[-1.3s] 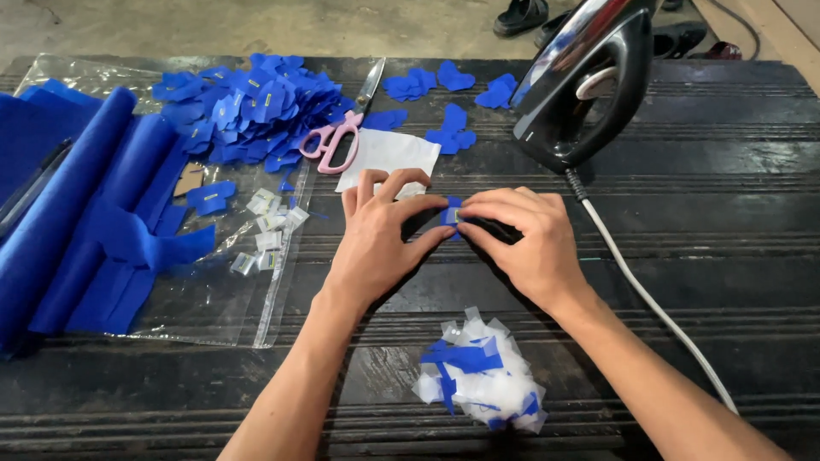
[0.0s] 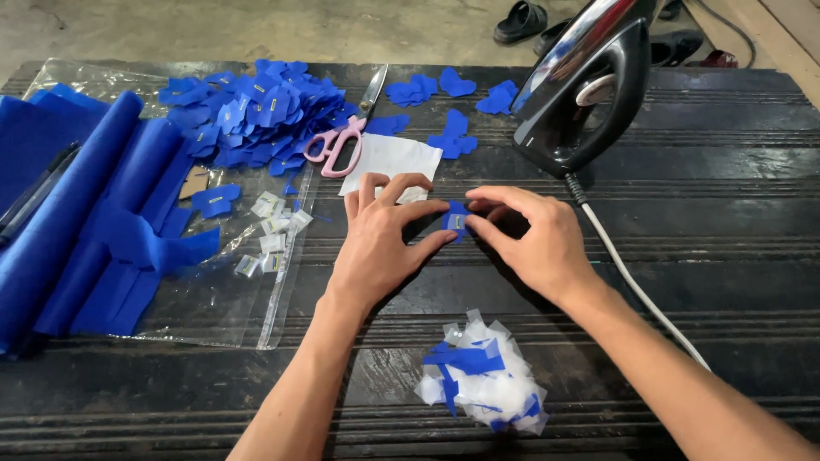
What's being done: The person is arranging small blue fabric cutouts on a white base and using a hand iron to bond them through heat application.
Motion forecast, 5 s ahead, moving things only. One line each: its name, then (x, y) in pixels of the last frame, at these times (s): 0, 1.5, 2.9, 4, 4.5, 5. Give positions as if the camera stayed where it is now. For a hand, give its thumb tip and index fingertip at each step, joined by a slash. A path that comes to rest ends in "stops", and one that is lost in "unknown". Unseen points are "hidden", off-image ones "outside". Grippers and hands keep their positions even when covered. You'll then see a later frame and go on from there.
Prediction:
white cloth square: (393, 163) (393, 163) (393, 163) (393, 163) (392, 161) (409, 155)
left hand: (449, 238)/(449, 212) (450, 236)/(447, 211) (451, 235)/(448, 210) (451, 233)/(447, 203) (404, 208)/(407, 193) (417, 192)/(418, 187)
right hand: (469, 218)/(465, 200) (456, 228)/(457, 209) (457, 227)/(458, 208) (460, 229)/(461, 207) (461, 228)/(459, 208) (484, 193)/(474, 158)

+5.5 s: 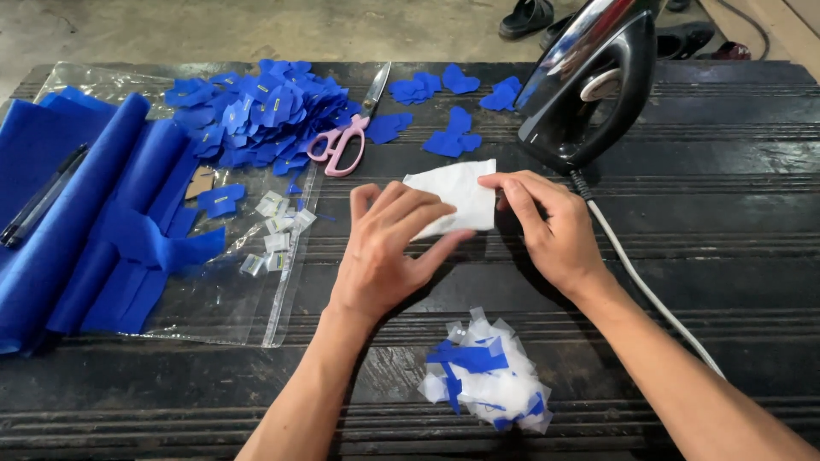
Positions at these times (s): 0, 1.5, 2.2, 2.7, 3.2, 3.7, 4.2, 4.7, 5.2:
black and chrome iron: (589, 85) (589, 85) (594, 74) (562, 133) (558, 227) (568, 238) stops
white cloth square: (452, 197) (452, 220) stops
left hand: (467, 228)/(456, 213) (416, 205)/(414, 202) stops
right hand: (507, 178)/(478, 179) (474, 231)/(476, 214) (613, 85)/(613, 100) (549, 87)/(586, 114) (521, 190)/(579, 167) (531, 207)/(589, 179) (532, 220)/(584, 189) (532, 217)/(586, 186) (531, 220)/(579, 187)

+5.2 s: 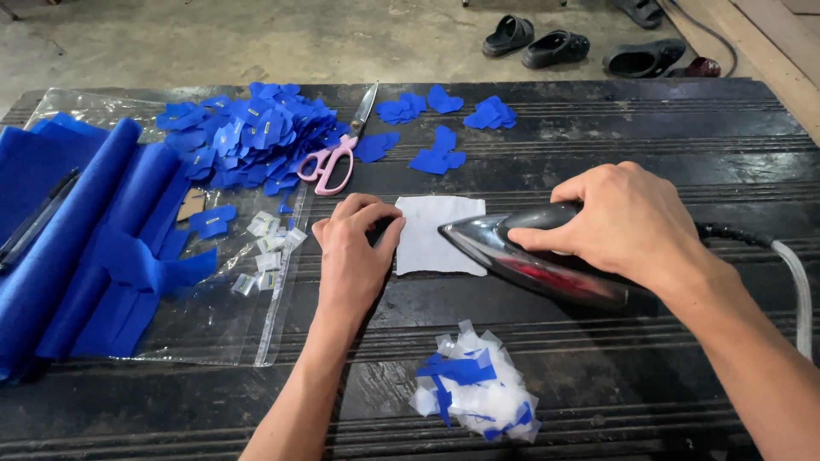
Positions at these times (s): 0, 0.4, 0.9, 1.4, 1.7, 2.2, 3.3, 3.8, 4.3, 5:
black and chrome iron: (547, 255) (544, 254) (552, 259) (573, 104) (581, 104) (570, 110) (570, 117) stops
white cloth square: (432, 237) (432, 237) (432, 237) (432, 237) (432, 237) (432, 237) (441, 216) stops
left hand: (401, 223)/(402, 221) (401, 223)/(402, 221) (400, 224)/(403, 221) (400, 222)/(401, 220) (401, 224)/(402, 221) (401, 222)/(399, 220) (433, 231)/(434, 233) (430, 230)/(430, 234) (429, 227)/(428, 232) (425, 223)/(427, 224)
right hand: (512, 235)/(557, 202) (509, 235)/(555, 204) (515, 239)/(560, 205) (607, 73)/(613, 106) (624, 88)/(627, 115) (604, 102)/(602, 127) (486, 233)/(485, 231) (477, 238)/(466, 238) (478, 240)/(463, 239) (473, 242)/(451, 234)

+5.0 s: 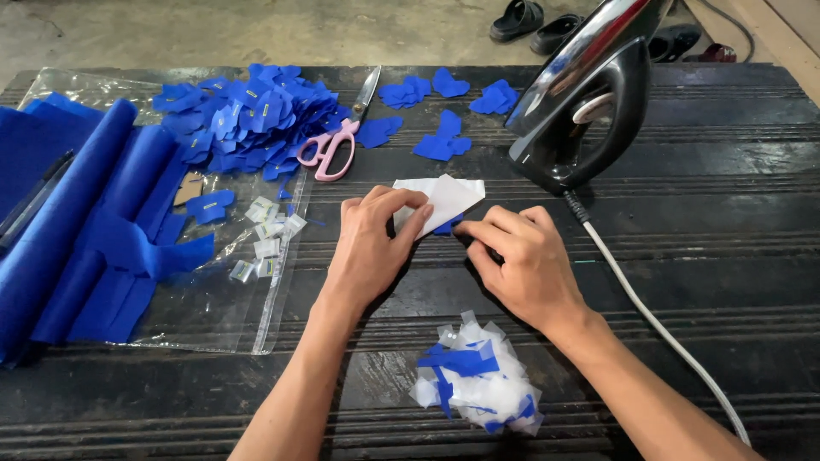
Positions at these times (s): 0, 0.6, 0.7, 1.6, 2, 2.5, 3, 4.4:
white cloth square: (441, 201) (435, 197) (432, 190) (384, 178) (377, 164) stops
small clear label film: hidden (448, 219) (448, 219) (448, 219) (448, 219) (449, 219) (451, 219) (460, 314)
left hand: (428, 210)/(429, 212) (425, 204)/(423, 205) (419, 200)/(418, 200) (411, 194)/(384, 183) (416, 202)/(399, 172) (444, 237)/(439, 211) (443, 234)/(442, 211) (435, 215)/(431, 210)
right hand: (477, 230)/(454, 222) (471, 236)/(453, 235) (470, 237)/(455, 236) (472, 235)/(456, 231) (475, 227)/(460, 226) (456, 220)/(460, 207) (454, 219)/(460, 209) (470, 314)/(476, 303)

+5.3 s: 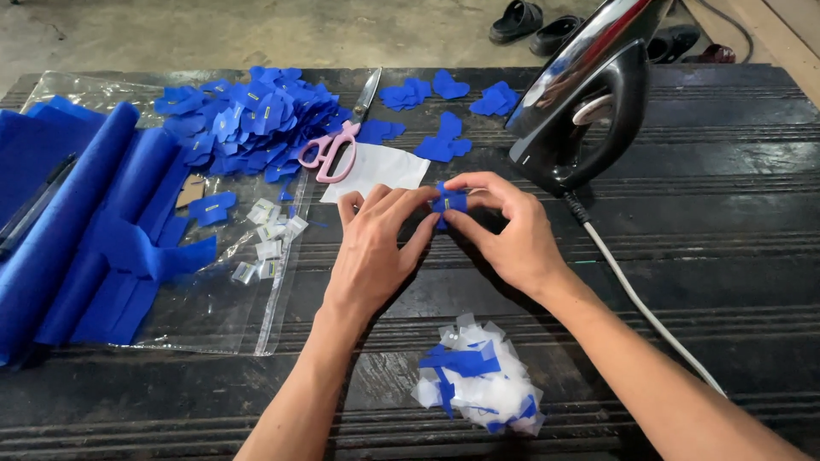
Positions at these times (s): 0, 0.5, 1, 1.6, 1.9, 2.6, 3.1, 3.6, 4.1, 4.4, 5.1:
blue fabric cutout: (448, 204) (445, 216) (366, 162) (299, 156) (266, 153) hidden hidden hidden hidden hidden hidden
blue fabric cutout: hidden hidden (433, 148) (433, 148) (433, 148) (444, 172) (449, 197) (447, 216) stops
blue fabric cutout: hidden hidden (455, 146) (455, 146) (455, 146) (466, 175) (454, 146) stops
left hand: (437, 216)/(438, 197) (436, 227)/(429, 155) (359, 169)/(361, 166) (302, 153)/(303, 155) (409, 195)/(412, 183) (409, 205)/(428, 178) (424, 221)/(444, 215) (425, 218)/(441, 221) (425, 219)/(436, 227) (424, 214)/(433, 220) (312, 227)/(304, 221)
right hand: (441, 216)/(443, 185) (445, 218)/(451, 184) (454, 204)/(454, 189) (453, 209)/(448, 195) (450, 206)/(438, 193) (447, 220)/(439, 198) (471, 183)/(457, 162) (454, 218)/(450, 213) (452, 216)/(453, 208) (455, 216)/(453, 205) (461, 207)/(456, 200)

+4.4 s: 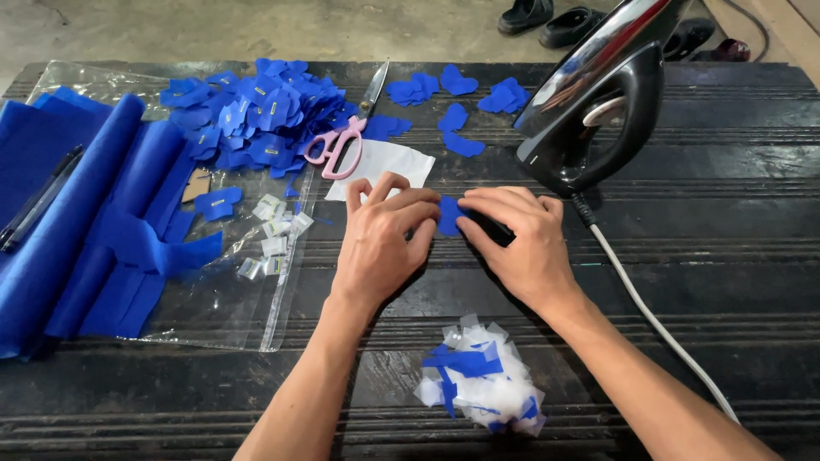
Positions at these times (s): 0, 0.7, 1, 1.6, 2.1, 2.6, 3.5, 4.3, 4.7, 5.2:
small clear label film: (301, 224) hidden hidden (297, 208) (456, 204) (464, 210) (460, 215) (475, 204) (462, 214) (451, 221)
left hand: (430, 215)/(439, 221) (317, 226)/(309, 219) (310, 224)/(311, 219) (327, 189)/(306, 172) (451, 208)/(454, 203) (462, 220)/(463, 205) (453, 218)/(454, 184) (446, 209)/(457, 196) (444, 225)/(443, 200) (447, 230)/(445, 209)
right hand: (460, 217)/(458, 206) (466, 208)/(461, 201) (469, 210)/(462, 203) (465, 211)/(461, 204) (468, 211)/(463, 202) (467, 209)/(468, 208) (458, 219)/(467, 208) (472, 212)/(475, 209) (465, 220)/(464, 217) (457, 224)/(457, 216)

